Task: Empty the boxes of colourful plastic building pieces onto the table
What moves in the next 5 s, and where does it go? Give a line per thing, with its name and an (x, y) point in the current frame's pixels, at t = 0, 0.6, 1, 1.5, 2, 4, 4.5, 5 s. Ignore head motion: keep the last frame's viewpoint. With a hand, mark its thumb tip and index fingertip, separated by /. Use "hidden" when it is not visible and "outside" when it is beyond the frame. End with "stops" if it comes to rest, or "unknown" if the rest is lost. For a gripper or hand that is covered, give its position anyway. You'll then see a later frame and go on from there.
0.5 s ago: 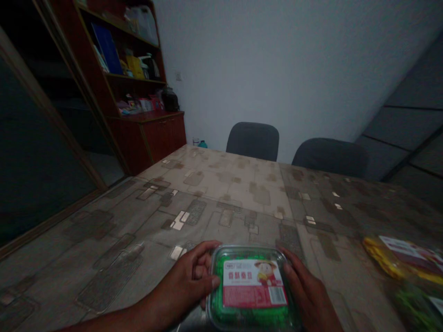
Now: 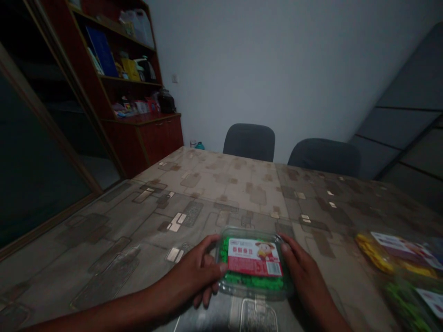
clear box of dark green pieces: (253, 264) (254, 263) (254, 256) (323, 201) (350, 210) (354, 212) stops
clear plastic tub for lime green pieces: (418, 306) (418, 306) (418, 306) (418, 306) (418, 306) (418, 306) outside outside
clear lid with red and white label: (431, 301) (431, 301) (431, 301) (431, 301) (431, 301) (431, 301) outside outside
lime green building pieces: (410, 306) (410, 306) (410, 306) (410, 306) (410, 306) (410, 306) outside outside
left hand: (228, 260)/(222, 240) (231, 261)/(223, 239) (236, 258)/(222, 232) (272, 304)/(275, 290) (232, 246)/(237, 245) (272, 261)/(288, 261) (397, 319)/(386, 285) (404, 316)/(383, 276)
right hand: (282, 243)/(274, 235) (285, 246)/(276, 235) (286, 241)/(278, 232) (358, 186)/(349, 191) (377, 181)/(377, 198) unknown

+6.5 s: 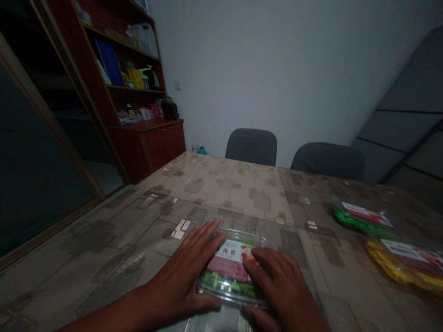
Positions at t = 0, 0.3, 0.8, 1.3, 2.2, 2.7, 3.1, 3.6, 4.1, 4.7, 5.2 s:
clear plastic tub for lime green pieces: (233, 271) (232, 269) (239, 266) (239, 264) (248, 286) (241, 294) (237, 293) stops
clear lid with red and white label: (233, 260) (233, 259) (239, 257) (239, 255) (251, 277) (243, 288) (239, 287) (236, 287) (236, 288) (235, 289) (239, 290)
lime green building pieces: (232, 279) (230, 277) (238, 275) (239, 272) (245, 293) (236, 299) (232, 300) stops
left hand: (219, 311)/(226, 238) (218, 288)/(227, 244) (221, 299)/(225, 276) (221, 294)/(224, 278) (227, 318)/(238, 242) (224, 280)/(228, 253) (218, 257)/(223, 250) (216, 250)/(215, 250) (213, 250)/(212, 248) (213, 252)/(214, 246) outside/(218, 224)
right hand: (247, 306)/(245, 263) (242, 303)/(244, 264) (260, 302)/(255, 286) (266, 296)/(264, 292) (236, 239)/(233, 246) (233, 248)/(225, 251) (232, 247)/(228, 252) (231, 249)/(226, 254) (230, 249)/(228, 253) (230, 249)/(228, 253) (227, 247)/(221, 247)

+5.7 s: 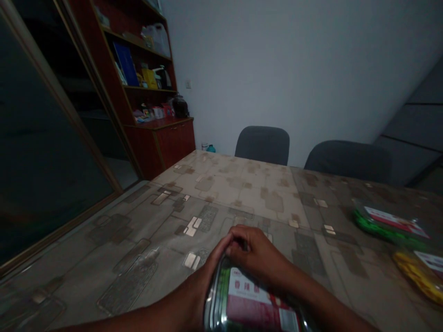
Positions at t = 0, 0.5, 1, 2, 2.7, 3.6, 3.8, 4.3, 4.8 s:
clear plastic tub for lime green pieces: (255, 305) (258, 304) (262, 306) (259, 304) (257, 306) (260, 310) stops
clear lid with red and white label: (260, 301) (263, 298) (262, 298) (262, 301) (260, 304) (262, 309) stops
lime green building pieces: (251, 310) (254, 311) (258, 311) (258, 307) (256, 309) stops
left hand: outside/(228, 235) outside/(232, 234) outside/(231, 234) (237, 266)/(243, 258) (231, 263)/(236, 260) (237, 272)/(241, 260) (239, 271)/(244, 260) (237, 276)/(239, 261) (235, 275)/(235, 261)
right hand: (231, 250)/(230, 255) (236, 245)/(237, 249) (234, 253)/(235, 253) (290, 287)/(288, 284) (298, 288)/(292, 285) (259, 278)/(263, 273) (262, 282)/(266, 272) (256, 285)/(262, 271) (253, 280)/(256, 268)

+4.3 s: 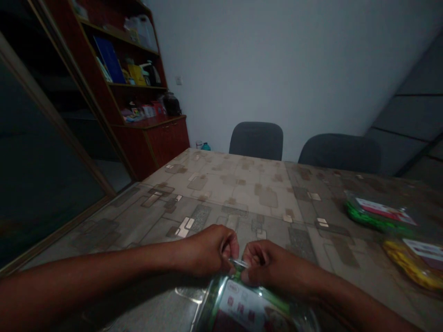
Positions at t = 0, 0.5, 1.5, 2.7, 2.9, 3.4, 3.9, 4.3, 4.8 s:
clear plastic tub for lime green pieces: (253, 313) (251, 312) (247, 310) (258, 305) (257, 307) (253, 307) (249, 312) (248, 310) (253, 310)
clear lid with red and white label: (254, 312) (255, 311) (251, 310) (260, 303) (258, 302) (256, 305) (249, 314) (248, 309) (256, 309)
left hand: (229, 276)/(231, 260) (226, 276)/(227, 261) (230, 293)/(226, 263) (232, 327)/(243, 238) (231, 331)/(235, 236) (254, 306)/(258, 273) (257, 305)/(252, 276) (251, 297)/(246, 271) (227, 281)/(227, 264)
right hand: (247, 284)/(254, 270) (245, 279)/(248, 267) (236, 280)/(247, 266) (227, 263)/(240, 257) (246, 274)/(253, 268) (298, 307)/(294, 293) (292, 312)/(298, 293) (286, 292)/(287, 285) (258, 266)/(268, 275)

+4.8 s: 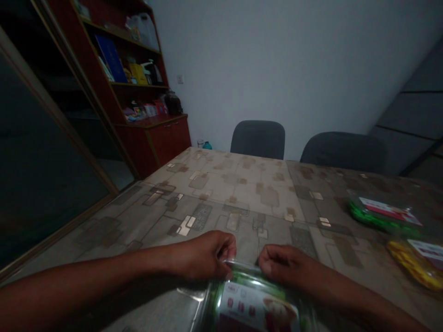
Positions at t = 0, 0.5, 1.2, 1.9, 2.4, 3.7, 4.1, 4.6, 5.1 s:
clear plastic tub for lime green pieces: (253, 309) (259, 305) (258, 305) (254, 305) (255, 298) (252, 300) stops
clear lid with red and white label: (257, 308) (262, 303) (262, 301) (271, 283) (292, 217) (257, 272) (248, 273) (245, 254) (243, 237)
lime green building pieces: (252, 310) (258, 308) (256, 307) (247, 303) (253, 296) (250, 302) stops
left hand: (228, 280)/(228, 263) outside/(232, 238) (246, 277)/(242, 251) outside/(240, 245) (219, 288)/(232, 237) (242, 225)/(248, 237) (237, 221)/(240, 239) (222, 195)/(230, 213) (222, 191)/(219, 201)
right hand: (259, 265)/(269, 275) (245, 260)/(248, 267) (227, 257)/(233, 255) (245, 221)/(243, 224) (315, 184)/(315, 177) (258, 202)/(255, 222) (255, 208)/(256, 223) (254, 241)/(245, 229) (261, 215)/(255, 212)

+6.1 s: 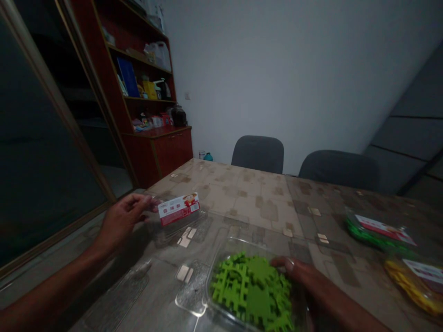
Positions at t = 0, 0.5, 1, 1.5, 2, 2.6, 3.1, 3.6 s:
clear plastic tub for lime green pieces: (255, 290) (251, 220) (229, 205) (218, 211) (235, 196) (231, 204) (216, 197) (205, 188)
clear lid with red and white label: (179, 209) (133, 220) (132, 235) (131, 249) (136, 244) (141, 238) (131, 231) (127, 230)
lime green building pieces: (252, 290) (251, 214) (221, 205) (205, 227) (209, 233) stops
left hand: (155, 196)/(152, 204) (100, 239)/(98, 237) unknown
right hand: (286, 258)/(268, 269) (270, 196)/(258, 201) (233, 193)/(233, 186) (226, 208)/(226, 191) (257, 185)/(248, 188) (245, 190)/(245, 190) (232, 191)/(234, 190) (216, 185)/(219, 181)

